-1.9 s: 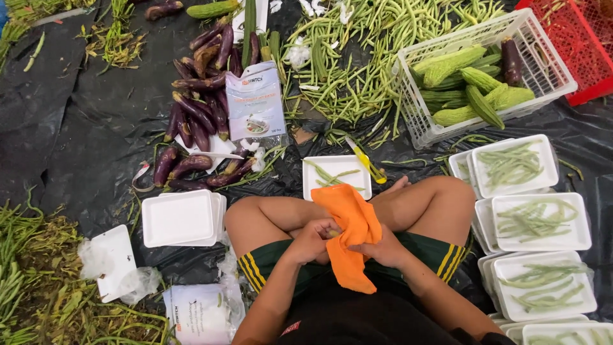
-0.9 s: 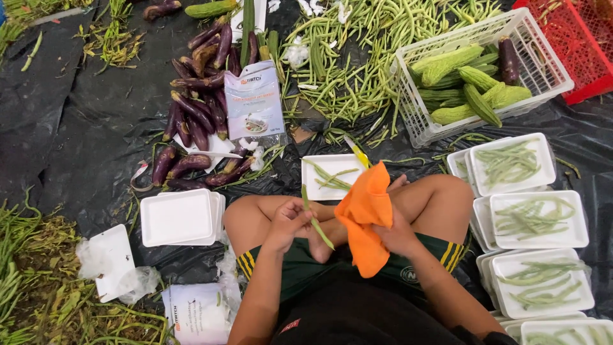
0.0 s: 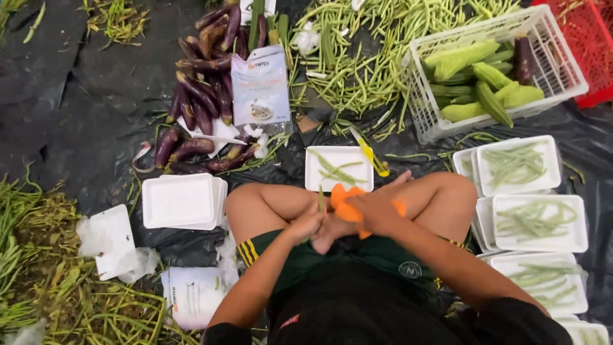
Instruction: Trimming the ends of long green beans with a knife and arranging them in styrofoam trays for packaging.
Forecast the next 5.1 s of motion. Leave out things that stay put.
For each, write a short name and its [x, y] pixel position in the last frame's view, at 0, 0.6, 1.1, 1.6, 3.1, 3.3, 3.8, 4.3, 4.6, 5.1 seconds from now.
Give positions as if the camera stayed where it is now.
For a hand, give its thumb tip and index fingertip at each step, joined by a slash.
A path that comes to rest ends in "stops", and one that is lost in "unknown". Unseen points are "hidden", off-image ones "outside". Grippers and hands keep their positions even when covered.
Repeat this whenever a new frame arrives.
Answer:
orange cloth: [356, 205] [324, 216] [345, 251] [346, 230] [345, 214] [347, 234] [359, 210] [343, 231] [360, 236] [348, 228]
long green bean: [321, 203] [299, 187] [372, 238] [351, 199] [313, 187] [311, 181] [336, 190] [314, 183] [296, 181] [333, 197]
left hand: [324, 215]/[327, 206] [319, 200]/[317, 197] [375, 260]/[373, 244] [361, 211]/[359, 209] [319, 178]/[326, 163] [304, 169]/[323, 154] [348, 184]/[349, 164] [307, 173]/[332, 166] [288, 171]/[306, 163] [336, 188]/[346, 186]
right hand: [357, 225]/[349, 201] [384, 272]/[380, 267] [389, 265]/[381, 260] [368, 236]/[367, 227] [335, 222]/[341, 206] [343, 237]/[343, 222] [348, 212]/[352, 194] [338, 234]/[342, 226] [355, 238]/[354, 227] [340, 233]/[340, 209]

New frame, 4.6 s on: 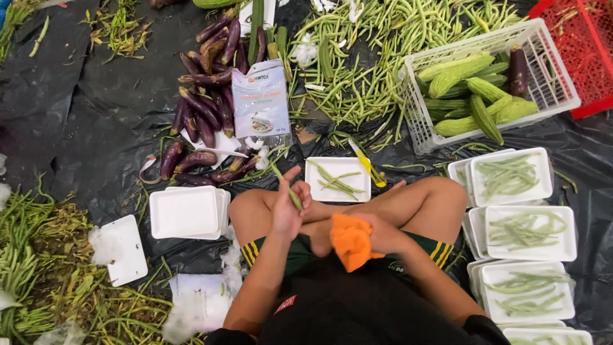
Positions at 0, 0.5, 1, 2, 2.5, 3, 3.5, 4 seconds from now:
orange cloth: [351, 241] [340, 233] [348, 229] [336, 245] [342, 241] [361, 228] [365, 209] [347, 231]
long green bean: [288, 188] [325, 203] [332, 200] [329, 189] [311, 198] [351, 209] [339, 199] [353, 198]
left hand: [280, 178]/[298, 168] [327, 195]/[339, 190] [338, 203]/[330, 206] [328, 191]/[336, 191] [311, 173]/[319, 172] [351, 208]/[355, 213] [334, 207]/[341, 213] [340, 204]/[349, 195]
right hand: [346, 243]/[346, 232] [331, 238]/[333, 214] [341, 229]/[343, 209] [327, 248]/[328, 234] [336, 244]/[333, 225] [344, 241]/[341, 222] [344, 230]/[341, 213] [333, 237]/[331, 221]

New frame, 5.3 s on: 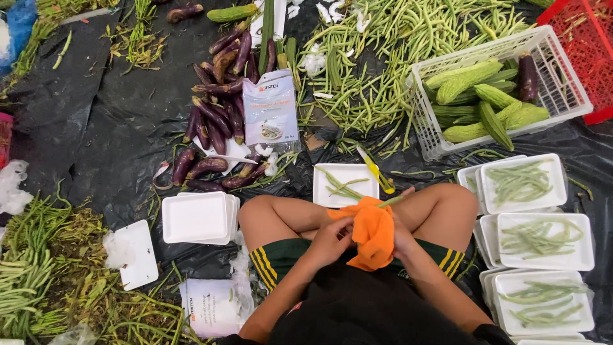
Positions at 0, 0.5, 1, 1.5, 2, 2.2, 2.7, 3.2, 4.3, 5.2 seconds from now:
orange cloth: [372, 233] [364, 239] [364, 241] [383, 233] [376, 245] [360, 251] [359, 253] [353, 250] [353, 246] [361, 233]
long green bean: [376, 207] [366, 210] [367, 215] [387, 213] [374, 221] [351, 223] [338, 224] [351, 216] [352, 205] [328, 231]
left hand: [353, 236]/[359, 223] [337, 211]/[340, 204] [406, 276]/[444, 276] [488, 300]/[514, 276] [339, 233]/[334, 231] [352, 229]/[349, 223] [340, 220]/[340, 223] [349, 222]/[350, 220] [349, 209]/[349, 212] [336, 213]/[332, 210]
right hand: [355, 240]/[353, 225] [353, 237]/[352, 224] [353, 237]/[351, 225] [378, 232]/[374, 221] [369, 237]/[368, 228] [353, 243]/[361, 239] [351, 247]/[354, 242] [347, 242]/[350, 235] [346, 240]/[348, 220] [349, 243]/[349, 223]

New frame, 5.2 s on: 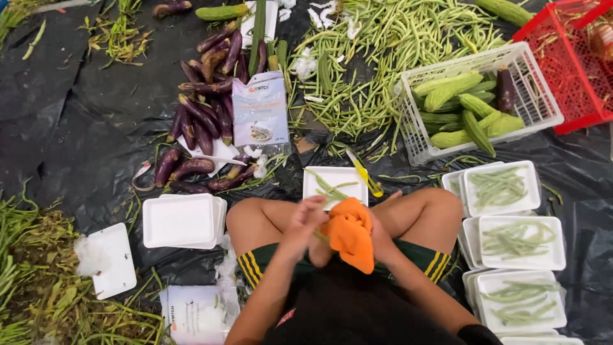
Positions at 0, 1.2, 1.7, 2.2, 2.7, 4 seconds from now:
orange cloth: [351, 233] [365, 229] [347, 249] [350, 257] [366, 231] [376, 209]
long green bean: [319, 231] [335, 220] [350, 230] [354, 234] [328, 238] [315, 232]
left hand: [328, 213]/[323, 210] [332, 226]/[338, 217] [340, 229]/[346, 226] [343, 237]/[345, 232] [331, 232]/[331, 225] [317, 224]/[316, 222]
right hand: [340, 243]/[339, 223] [339, 252]/[337, 229] [325, 261]/[323, 238] [334, 264]/[332, 242] [349, 251]/[346, 231] [355, 234]/[354, 217]

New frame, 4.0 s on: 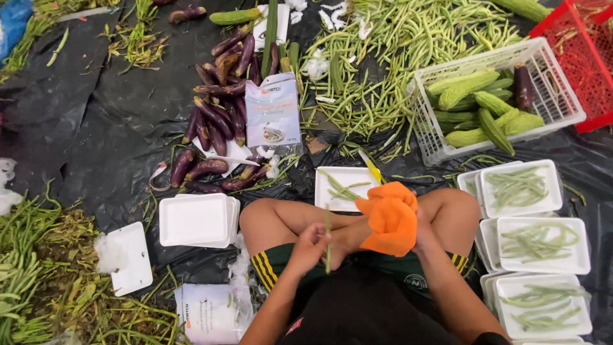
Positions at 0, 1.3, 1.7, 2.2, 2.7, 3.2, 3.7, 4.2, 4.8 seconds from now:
orange cloth: [389, 219] [383, 228] [377, 235] [392, 222] [383, 230] [394, 230] [385, 233] [382, 235] [373, 251]
long green bean: [328, 243] [339, 217] [353, 227] [355, 226] [355, 238] [364, 236] [361, 222] [370, 212] [352, 233]
left hand: [329, 235]/[328, 233] [345, 229]/[336, 228] [366, 247]/[355, 242] [359, 241]/[348, 239] [366, 244]/[357, 242] [368, 244]/[360, 239] [363, 241]/[356, 235] [356, 222]/[356, 220] [359, 235]/[357, 231]
right hand: [368, 245]/[366, 228] [364, 250]/[364, 234] [356, 253]/[357, 238] [369, 243]/[370, 230] [364, 250]/[366, 237] [375, 247]/[377, 236] [367, 241]/[371, 232] [368, 246]/[372, 237] [363, 253]/[361, 245]

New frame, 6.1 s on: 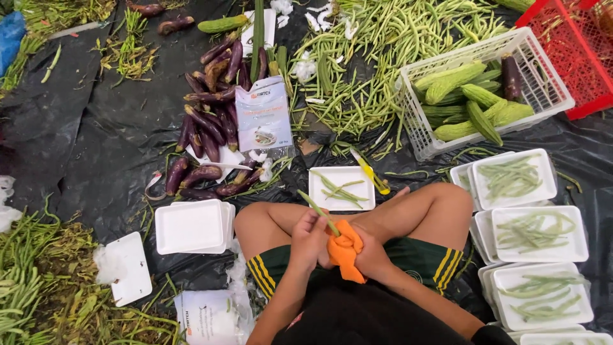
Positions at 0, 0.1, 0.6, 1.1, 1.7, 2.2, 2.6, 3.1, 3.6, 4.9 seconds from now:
orange cloth: [346, 250] [346, 251] [349, 247] [349, 248] [342, 252] [351, 246] [346, 257] [344, 261] [352, 238] [381, 222]
long green bean: [320, 212] [318, 211] [316, 207] [334, 213] [322, 205] [325, 207] [324, 208] [299, 207] [365, 209] [323, 214]
left hand: [325, 218]/[328, 213] [323, 216]/[326, 210] [327, 222]/[327, 209] [331, 225]/[336, 210] [325, 225]/[321, 208] [338, 235]/[330, 225] [333, 232]/[327, 224] [301, 218]/[300, 213] [340, 222]/[347, 230] [330, 230]/[331, 229]
right hand: [336, 247]/[340, 238] [335, 248]/[340, 240] [337, 247]/[349, 245] [341, 257]/[345, 243] [335, 255]/[340, 246] [343, 253]/[345, 235] [336, 260]/[340, 249] [335, 264]/[345, 259] [348, 242]/[351, 234] [388, 216]/[382, 201]

